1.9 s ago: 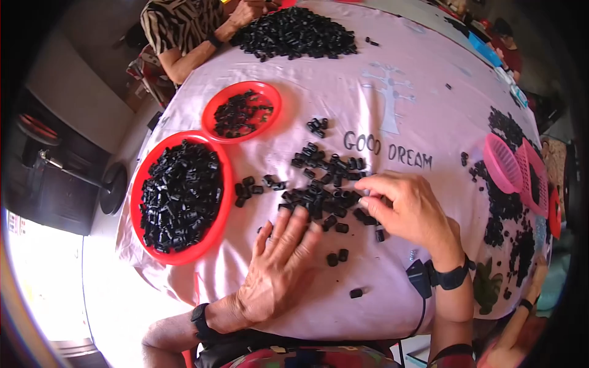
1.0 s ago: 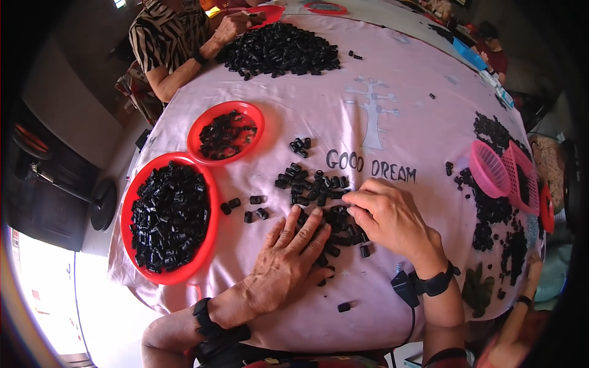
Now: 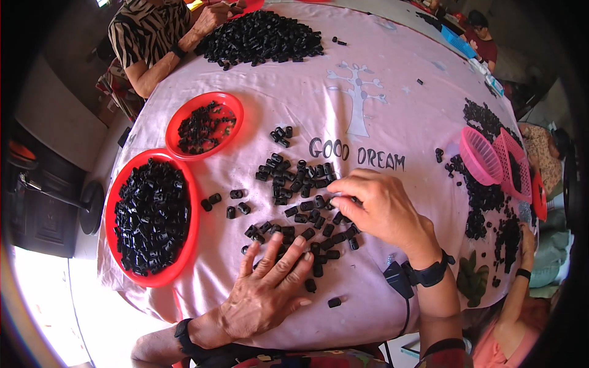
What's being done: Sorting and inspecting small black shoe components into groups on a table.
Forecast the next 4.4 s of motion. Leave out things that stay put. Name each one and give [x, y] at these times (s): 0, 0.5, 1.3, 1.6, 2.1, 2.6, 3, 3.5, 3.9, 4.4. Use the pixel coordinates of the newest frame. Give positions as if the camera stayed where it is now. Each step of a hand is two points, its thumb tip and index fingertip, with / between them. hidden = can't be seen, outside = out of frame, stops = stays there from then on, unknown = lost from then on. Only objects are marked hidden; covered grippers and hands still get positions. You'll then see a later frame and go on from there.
left hand: [303, 306]/[311, 261] [312, 315]/[325, 278] [300, 344]/[335, 332] [300, 349]/[334, 338] [297, 351]/[330, 338] [297, 349]/[331, 338] [296, 350]/[327, 339] stops
right hand: [338, 201]/[337, 192] [362, 203]/[363, 202] [392, 247]/[395, 227] [457, 216]/[464, 205] [442, 173]/[444, 159] [464, 171]/[463, 156] [448, 177]/[449, 167] [448, 202]/[449, 189] [468, 194]/[468, 180] [463, 193]/[461, 178]

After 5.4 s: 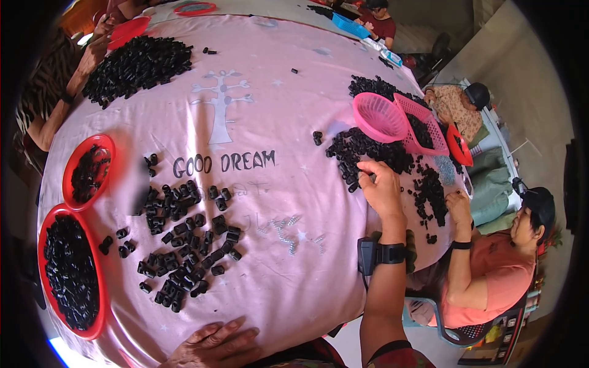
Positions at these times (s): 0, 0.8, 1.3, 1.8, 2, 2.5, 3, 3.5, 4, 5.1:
right hand: [358, 177]/[358, 167] [270, 240]/[266, 226] [317, 207]/[320, 196] [365, 164]/[364, 160] [362, 169]/[361, 165] [365, 172]/[364, 170] [357, 187]/[356, 180] [363, 189]/[361, 181] [357, 196]/[359, 182] [356, 197]/[359, 193]

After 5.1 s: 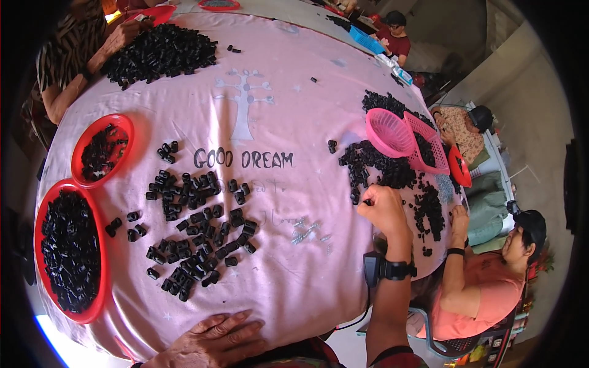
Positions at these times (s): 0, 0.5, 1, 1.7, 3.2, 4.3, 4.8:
bunch of black plastic cylinders: [197, 232] [197, 232] [197, 232] [197, 232] [197, 232] [195, 217] [185, 206]
left hand: [239, 361]/[263, 342] [237, 362]/[262, 341] [238, 360]/[260, 344] [242, 364]/[256, 342] [203, 307]/[215, 278] [199, 289]/[210, 264] [211, 302]/[214, 283]
right hand: [363, 205]/[366, 202] [285, 227]/[282, 217] [343, 164]/[344, 157] [298, 235]/[297, 234] [238, 271]/[240, 267] [299, 226]/[302, 221] [295, 219]/[297, 215]

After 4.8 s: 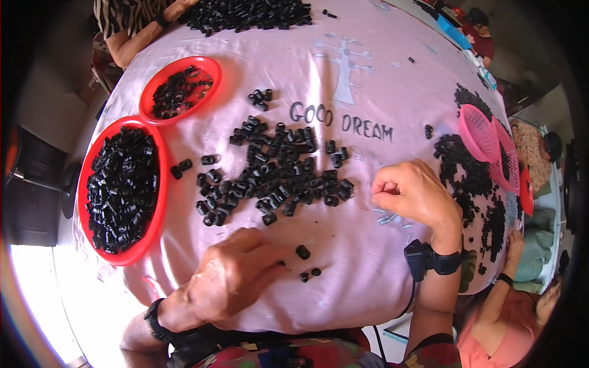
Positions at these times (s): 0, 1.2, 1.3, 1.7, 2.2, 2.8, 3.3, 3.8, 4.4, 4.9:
black plastic cylinder sleeve: [303, 252] [268, 203] [268, 201] [264, 200] [260, 191] [270, 205] stops
small black plastic plunger: [281, 263] [281, 263] [281, 263] [281, 263] [290, 255] [270, 199] [270, 200] [272, 200] stops
small metal spring: [374, 201] [283, 198] [283, 196] hidden hidden hidden hidden hidden hidden hidden
left hand: [272, 268]/[283, 248] [272, 215]/[282, 189] [272, 216]/[280, 190] [263, 211]/[270, 193] [258, 200]/[270, 184] [270, 213]/[283, 198] [271, 214]/[281, 203] [274, 218]/[283, 205] [271, 213]/[282, 204] [270, 212]/[282, 201]
right hand: [381, 197]/[383, 193] [286, 197]/[288, 193] [286, 197]/[287, 192] [289, 198]/[280, 190] [300, 265]/[300, 258] [295, 209]/[284, 193] [295, 211]/[286, 197] [296, 210]/[287, 195] [295, 209]/[287, 193] [294, 208]/[291, 193]

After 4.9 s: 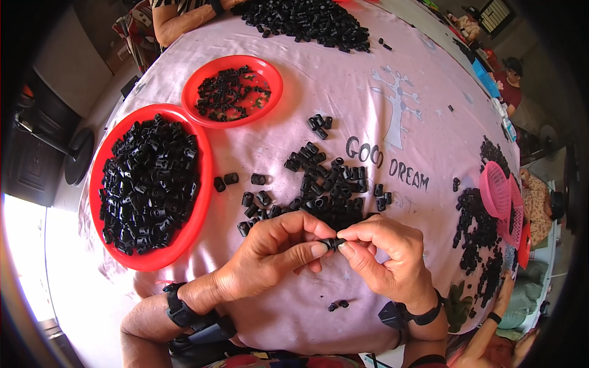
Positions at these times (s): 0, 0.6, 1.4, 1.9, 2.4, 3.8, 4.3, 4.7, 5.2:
black plastic cylinder sleeve: [327, 244] [329, 242] [323, 235] [321, 237] [329, 251] [329, 257] [330, 255] [327, 258] [329, 261]
small black plastic plunger: [343, 304] [343, 304] [343, 304] [341, 300] [346, 249] [336, 256] [336, 253] hidden hidden
left hand: [321, 248]/[332, 238] [325, 249]/[333, 236] [319, 239]/[323, 231] [318, 241]/[322, 231] [323, 252]/[333, 242] [325, 262]/[327, 252] [325, 263]/[325, 251] [321, 267]/[323, 255] [323, 269]/[325, 257]
right hand: [343, 246]/[346, 234] [346, 246]/[348, 235] [458, 194]/[461, 189] [348, 301]/[348, 292] [348, 256]/[346, 241] [341, 264]/[342, 255] [341, 262]/[343, 249] [335, 263]/[339, 255] [339, 265]/[339, 256]

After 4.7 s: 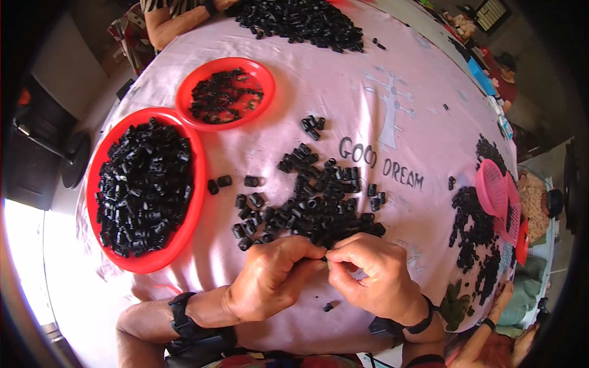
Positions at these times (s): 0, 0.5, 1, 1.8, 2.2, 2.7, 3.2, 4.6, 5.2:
black plastic cylinder sleeve: [323, 259] [326, 261] hidden hidden [336, 254] [333, 256] [330, 254] hidden hidden
left hand: [318, 268]/[319, 255] [319, 270]/[321, 257] [327, 247]/[331, 244] [335, 258]/[344, 255] [326, 260]/[344, 256] [325, 248]/[341, 255] [319, 248]/[340, 255] [151, 209]/[147, 181] [304, 270]/[319, 250]
right hand: [332, 263]/[336, 256] [335, 265]/[336, 257] [333, 264]/[330, 237] [332, 264]/[334, 233] [335, 260]/[335, 230] [328, 261]/[332, 229] [327, 263]/[329, 228] [401, 252]/[408, 243] [394, 237]/[389, 233]

